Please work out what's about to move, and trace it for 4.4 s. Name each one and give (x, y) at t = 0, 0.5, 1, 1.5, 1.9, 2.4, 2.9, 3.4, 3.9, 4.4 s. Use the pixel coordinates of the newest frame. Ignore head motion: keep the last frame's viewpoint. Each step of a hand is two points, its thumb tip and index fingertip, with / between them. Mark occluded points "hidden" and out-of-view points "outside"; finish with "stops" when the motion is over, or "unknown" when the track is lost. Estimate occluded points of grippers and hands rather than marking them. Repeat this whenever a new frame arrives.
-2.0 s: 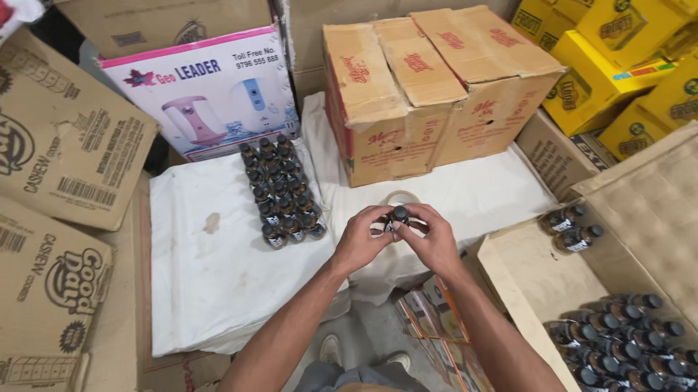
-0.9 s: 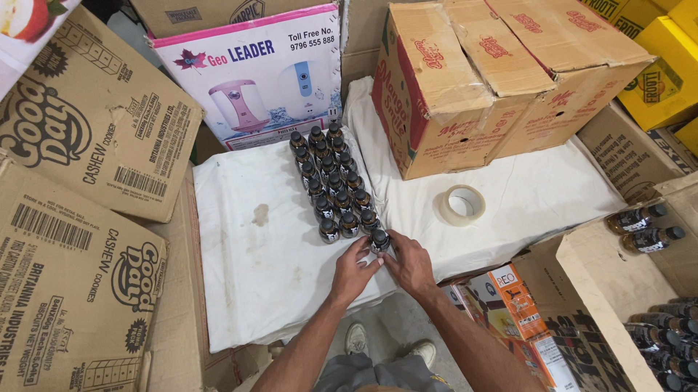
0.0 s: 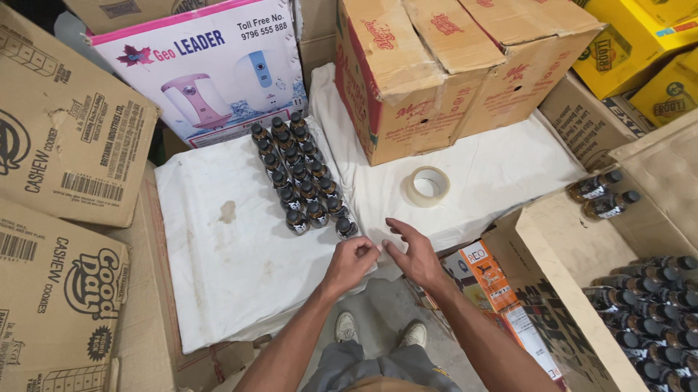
small dark bottle with black cap: (610, 205) (610, 205) (610, 205) (622, 199) (605, 214) (605, 213) (511, 206) (392, 240) (333, 254) (325, 242)
left hand: (379, 251)/(377, 257) (517, 220)/(519, 217) (642, 237)/(639, 221) (662, 211)/(634, 190) (653, 207)/(644, 209) (652, 231)/(655, 197) (547, 227)/(533, 183) (404, 258)/(398, 230) (336, 265)/(326, 247) (328, 247)/(318, 235)
right hand: (385, 241)/(388, 218) (547, 233)/(549, 214) (661, 241)/(672, 222) (657, 214)/(668, 185) (630, 222)/(627, 204) (653, 206)/(663, 197) (535, 213)/(532, 191) (405, 247)/(401, 238) (331, 257)/(344, 256) (323, 242)/(332, 255)

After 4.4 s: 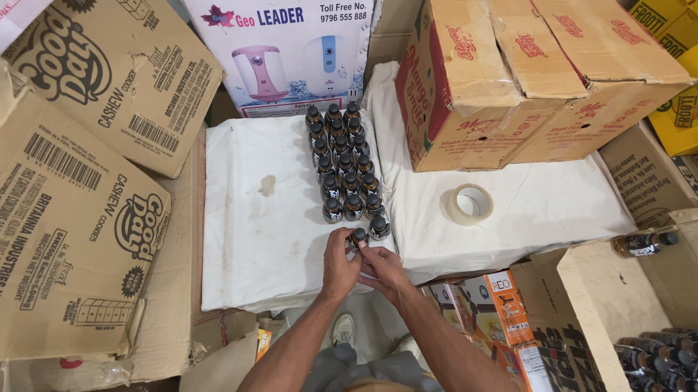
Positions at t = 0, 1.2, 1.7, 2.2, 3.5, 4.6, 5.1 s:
small dark bottle with black cap: (643, 244) (643, 244) (643, 244) (643, 244) (644, 249) (647, 256) (493, 248)
left hand: (362, 247)/(355, 232) (360, 248)/(359, 253) (453, 253)/(449, 254) (640, 259)/(643, 260) outside/(696, 257) (691, 290)/(683, 248) (522, 281)/(517, 243)
right hand: (359, 241)/(363, 255) (359, 244)/(359, 266) (456, 250)/(448, 268) (653, 264)/(629, 264) (659, 269)/(663, 253) outside (533, 267)/(532, 249)

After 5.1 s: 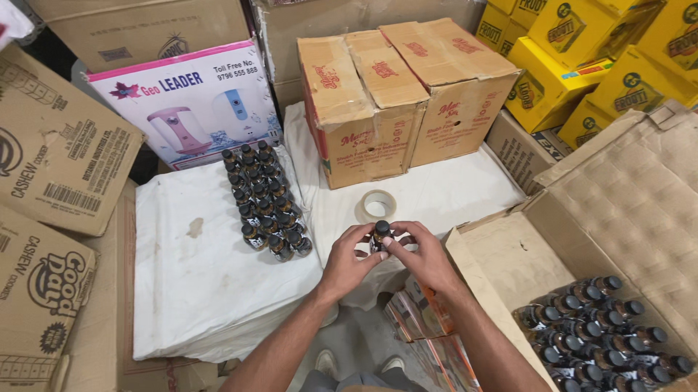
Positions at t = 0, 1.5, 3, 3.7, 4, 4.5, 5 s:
small dark bottle with black cap: (380, 236) (255, 261) stops
small dark bottle with black cap: (537, 316) (537, 316) (537, 316) (537, 316) (538, 322) (537, 313) (509, 268)
left hand: (386, 255)/(379, 224) (252, 269)/(242, 250) (354, 252)/(353, 251) (521, 284)/(537, 279) (552, 321)/(557, 308) (547, 319)/(552, 307) (520, 288)/(524, 252)
right hand: (386, 240)/(391, 226) (251, 257)/(253, 275) (356, 253)/(356, 241) (566, 300)/(560, 282) (584, 327)/(581, 311) (549, 317)/(557, 307) (522, 266)/(532, 259)

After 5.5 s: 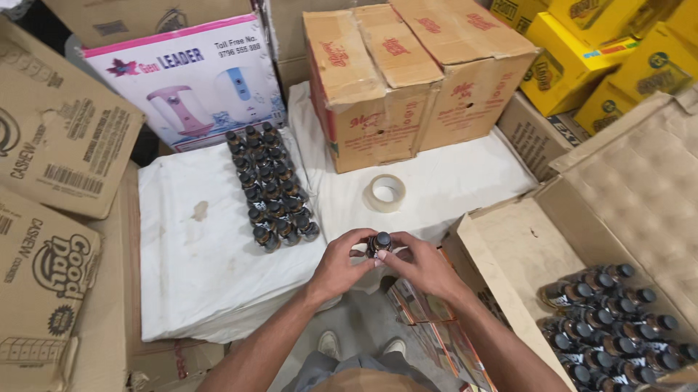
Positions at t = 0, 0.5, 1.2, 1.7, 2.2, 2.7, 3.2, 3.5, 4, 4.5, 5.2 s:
small dark bottle with black cap: (377, 245) (315, 260) (311, 247) stops
small dark bottle with black cap: (564, 294) (564, 294) (564, 294) (564, 294) (564, 294) (564, 294) (564, 294) (564, 291) (558, 288) (544, 247) (387, 231)
left hand: (379, 263)/(378, 233) (314, 268)/(307, 250) (305, 255)/(298, 237) (307, 256)/(296, 238) (322, 239)/(322, 244) (441, 237)/(461, 210) (566, 286)/(586, 270) (580, 289)/(596, 281) (572, 290)/(583, 281) (564, 256)/(571, 230) (390, 246)/(386, 219)
right hand: (376, 256)/(380, 240) (307, 262)/(322, 255) (300, 251)/(317, 243) (300, 249)/(316, 243) (344, 236)/(346, 221) (482, 247)/(488, 218) (618, 312)/(624, 289) (609, 301)/(617, 280) (588, 290)/(590, 272) (572, 249)/(587, 229) (399, 216)/(393, 231)

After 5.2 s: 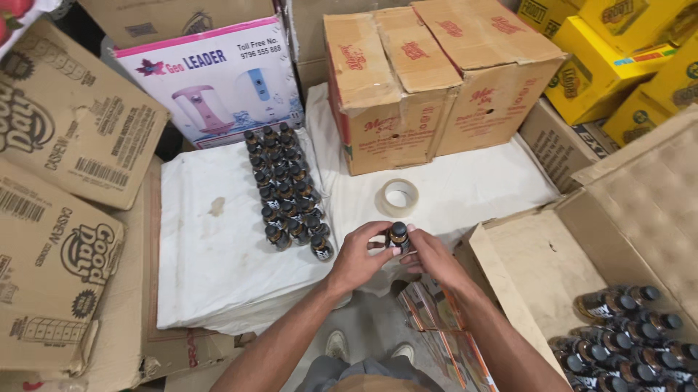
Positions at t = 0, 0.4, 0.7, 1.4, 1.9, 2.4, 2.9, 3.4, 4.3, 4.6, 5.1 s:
small dark bottle with black cap: (397, 236) (320, 270) (300, 266) (300, 250) stops
small dark bottle with black cap: (602, 304) (602, 304) (602, 304) (602, 304) (602, 304) (602, 304) (602, 304) (602, 304) (596, 298) (575, 269) (446, 230)
left hand: (397, 252)/(394, 224) (318, 282)/(312, 261) (298, 273)/(291, 256) (298, 256)/(288, 239) (292, 264)/(287, 271) (357, 261)/(345, 269) (482, 256)/(496, 245) (593, 316)/(612, 304) (619, 311)/(629, 284) (596, 278)/(610, 247) (452, 246)/(454, 215)
right hand: (407, 222)/(401, 237) (324, 265)/(329, 272) (310, 276)/(304, 275) (302, 267)/(294, 265) (311, 273)/(306, 267) (366, 259)/(362, 246) (531, 269)/(539, 247) (652, 340)/(661, 322) (633, 298)/(640, 280) (608, 266)/(617, 247) (465, 219)/(456, 213)

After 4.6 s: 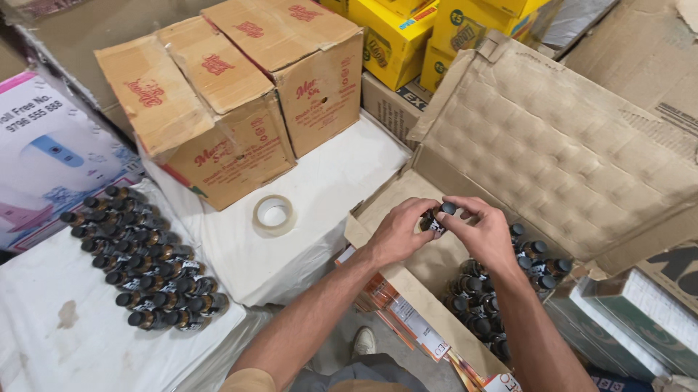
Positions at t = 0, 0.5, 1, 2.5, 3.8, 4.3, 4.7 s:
small dark bottle with black cap: (438, 219) (318, 236) (222, 328) (161, 337) stops
left hand: (437, 234)/(439, 201) (307, 265)/(299, 232) (203, 358)/(188, 332) (115, 372)/(93, 356) (434, 286)/(451, 264) (484, 245)/(486, 216) (487, 236)/(484, 211)
right hand: (442, 219)/(444, 199) (302, 237)/(304, 227) (183, 339)/(201, 328) (149, 374)/(146, 367) (486, 284)/(490, 262) (497, 226)/(501, 210) (484, 224)/(492, 213)

